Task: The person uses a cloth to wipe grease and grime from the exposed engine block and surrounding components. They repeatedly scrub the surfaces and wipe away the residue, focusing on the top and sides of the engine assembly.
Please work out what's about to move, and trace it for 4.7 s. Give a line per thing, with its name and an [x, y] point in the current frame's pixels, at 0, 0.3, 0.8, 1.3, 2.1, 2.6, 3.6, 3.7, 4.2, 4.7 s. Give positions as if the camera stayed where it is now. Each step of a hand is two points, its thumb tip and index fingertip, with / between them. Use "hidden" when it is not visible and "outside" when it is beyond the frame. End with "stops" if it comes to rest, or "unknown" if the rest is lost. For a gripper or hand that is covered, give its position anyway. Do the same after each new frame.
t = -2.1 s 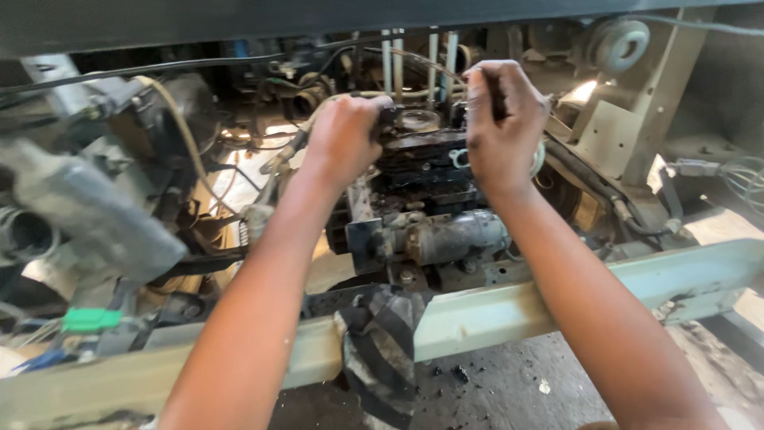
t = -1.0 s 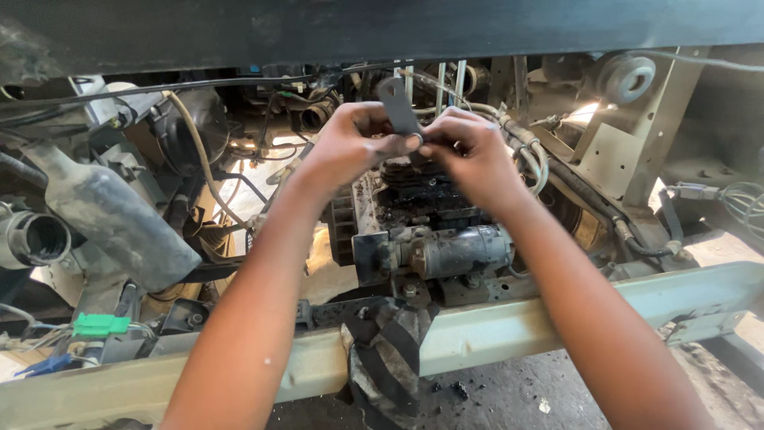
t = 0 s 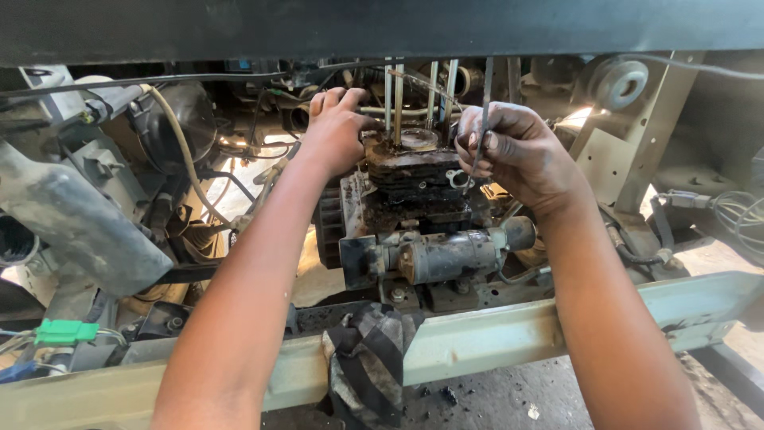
flat metal scraper blade: [483, 122] [484, 122] [483, 121] [483, 123] [483, 121] [485, 123] [470, 125] [467, 125] [493, 112] [491, 125]
black and grey striped cloth: [368, 362] [368, 362] [368, 362] [368, 362] [368, 362] [368, 362] [368, 362] [368, 362] [368, 362] [381, 396]
left hand: [351, 142]/[372, 123] [356, 141]/[376, 122] [347, 144]/[373, 125] [367, 139]/[395, 119] [367, 127]/[392, 120] [363, 132]/[390, 119] [340, 141]/[382, 130] [341, 142]/[383, 129] [355, 157]/[369, 145] [397, 351]/[383, 327]
right hand: [489, 138]/[477, 134] [491, 137]/[478, 135] [489, 139]/[476, 139] [491, 134]/[478, 136] [492, 135]/[478, 136] [492, 133]/[482, 135] [479, 144]/[466, 139] [476, 145]/[466, 142] [507, 138]/[495, 133] [512, 152]/[492, 147]

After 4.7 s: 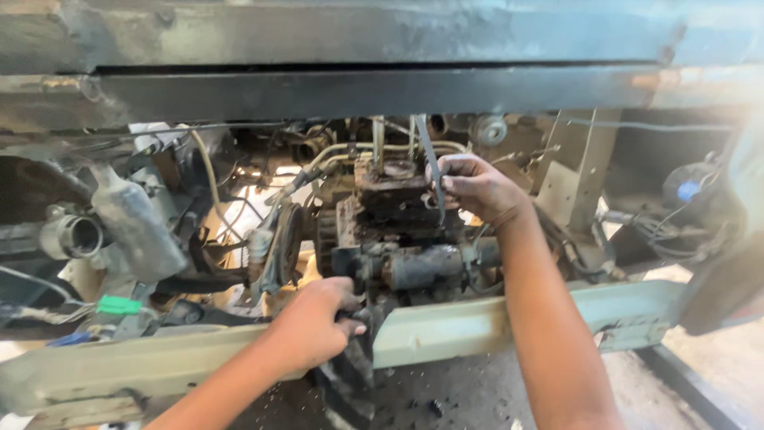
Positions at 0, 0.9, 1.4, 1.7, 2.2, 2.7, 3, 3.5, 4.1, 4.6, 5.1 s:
flat metal scraper blade: [432, 164] [380, 182] [364, 197] [377, 203] [365, 191] [363, 192] hidden hidden hidden hidden hidden
left hand: [361, 328]/[351, 311] [365, 236]/[343, 199] [355, 212]/[358, 202] [335, 209]/[344, 184] [334, 211]/[355, 193] [332, 192]/[341, 176] [305, 187]/[308, 166] [312, 201]/[317, 186] [312, 203]/[314, 190] stops
right hand: [446, 182]/[435, 179] [381, 226]/[368, 208] [367, 215]/[369, 205] [373, 210]/[368, 196] [364, 215]/[360, 193] [394, 211]/[371, 197] [362, 198]/[359, 195] [371, 185]/[375, 180] [365, 177]/[368, 173] [363, 176]/[366, 173] [352, 177]/[355, 168]

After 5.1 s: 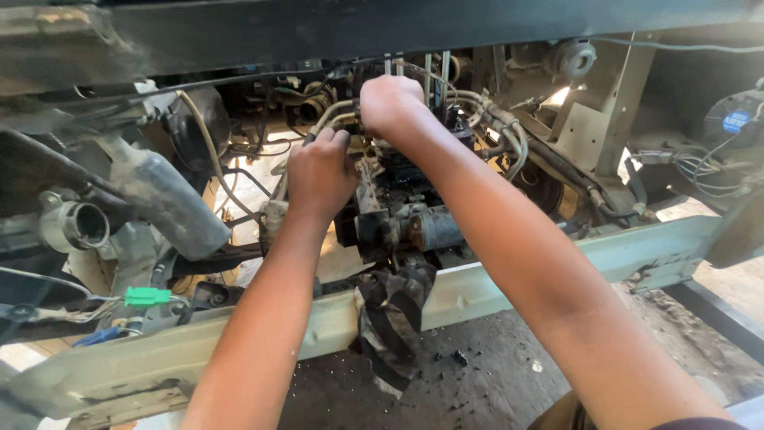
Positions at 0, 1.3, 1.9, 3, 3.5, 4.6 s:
flat metal scraper blade: hidden [400, 144] [399, 143] [422, 125] [418, 133] [415, 159]
left hand: [344, 157]/[343, 147] [341, 159]/[342, 145] [343, 160]/[341, 149] [343, 163]/[342, 159] [342, 165]/[339, 162] [390, 162]/[394, 146]
right hand: [382, 125]/[382, 116] [425, 145]/[412, 140] [427, 141]/[413, 137] [426, 129]/[442, 122] [424, 135]/[438, 125] [435, 171]/[421, 146]

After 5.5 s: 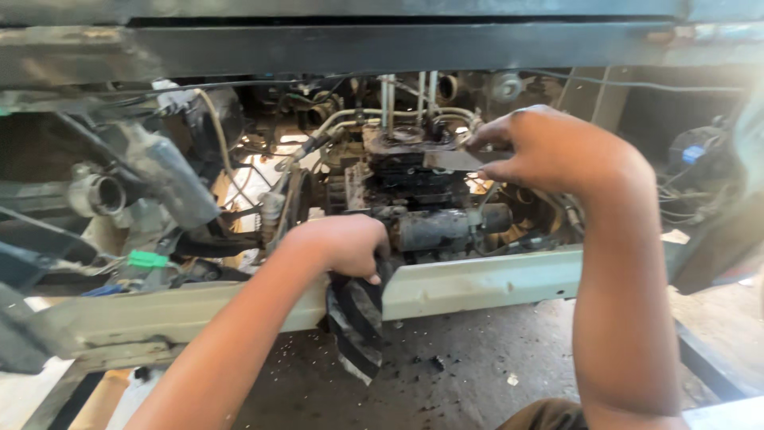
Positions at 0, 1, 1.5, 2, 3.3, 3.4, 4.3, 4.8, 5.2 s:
flat metal scraper blade: [454, 159] hidden hidden [475, 141] [413, 149] [389, 149] [461, 141] [453, 136] [447, 136]
black and grey striped cloth: [357, 311] [416, 133] [339, 160] [299, 185] [321, 185] stops
left hand: [374, 282]/[385, 261] [405, 149]/[410, 115] [303, 118]/[299, 125] [291, 147]/[290, 125] [321, 154]/[324, 138] [322, 155]/[325, 138] [330, 162]/[333, 140] [333, 168]/[335, 145] [336, 167]/[334, 141]
right hand: [485, 171]/[474, 134] [434, 150]/[421, 139] [375, 171]/[371, 170] [489, 148]/[488, 140] [436, 163]/[414, 150] [409, 166]/[390, 152] [481, 149]/[467, 135] [479, 149]/[466, 136] [473, 153]/[457, 136]

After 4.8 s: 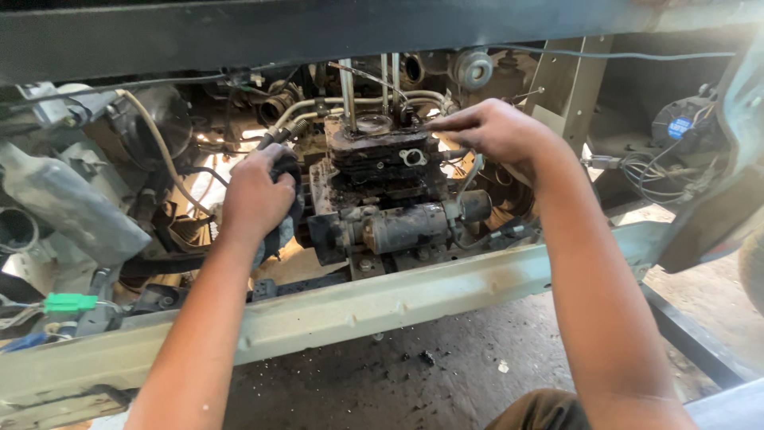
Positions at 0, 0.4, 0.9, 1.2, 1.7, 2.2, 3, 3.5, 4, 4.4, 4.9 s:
flat metal scraper blade: [420, 129] [413, 131] [433, 128] [430, 137] [418, 138] [405, 139] [428, 137] [426, 132] [412, 152] [396, 159] [394, 162]
right hand: [450, 142]/[435, 129] [444, 148]/[425, 130] [457, 136]/[446, 124] [440, 145]/[435, 132] [432, 150]/[429, 138] [421, 154]/[416, 142] [443, 149]/[436, 136] [445, 145]/[437, 130] [432, 162]/[424, 151] [412, 168]/[400, 157] [400, 169]/[409, 156]

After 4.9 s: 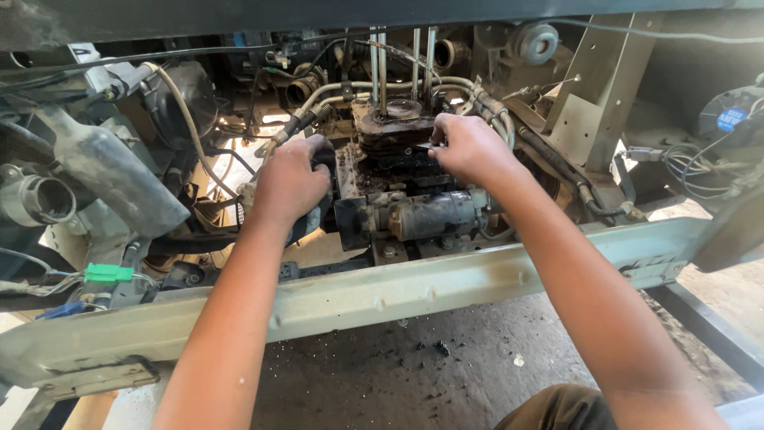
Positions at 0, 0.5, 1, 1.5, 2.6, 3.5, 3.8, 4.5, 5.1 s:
flat metal scraper blade: [425, 147] [424, 148] [392, 154] [384, 156] [394, 151] [380, 154] [400, 148] [400, 148] [425, 89]
black and grey striped cloth: [318, 185] [319, 191] [319, 188] [317, 188] [315, 191] [313, 190] [314, 188] [312, 201] hidden
left hand: [321, 168]/[320, 137] [322, 169]/[324, 143] [320, 170]/[324, 144] [320, 170]/[319, 139] [319, 170]/[321, 144] [316, 169]/[318, 140] [316, 168]/[319, 141] [330, 155]/[319, 153] [382, 153]/[367, 151]
right hand: [432, 154]/[441, 142] [441, 153]/[437, 141] [394, 162]/[403, 149] [397, 166]/[403, 155] [398, 163]/[408, 154] [394, 165]/[405, 157] [415, 157]/[425, 144] [415, 157]/[424, 148] [449, 109]/[462, 93]

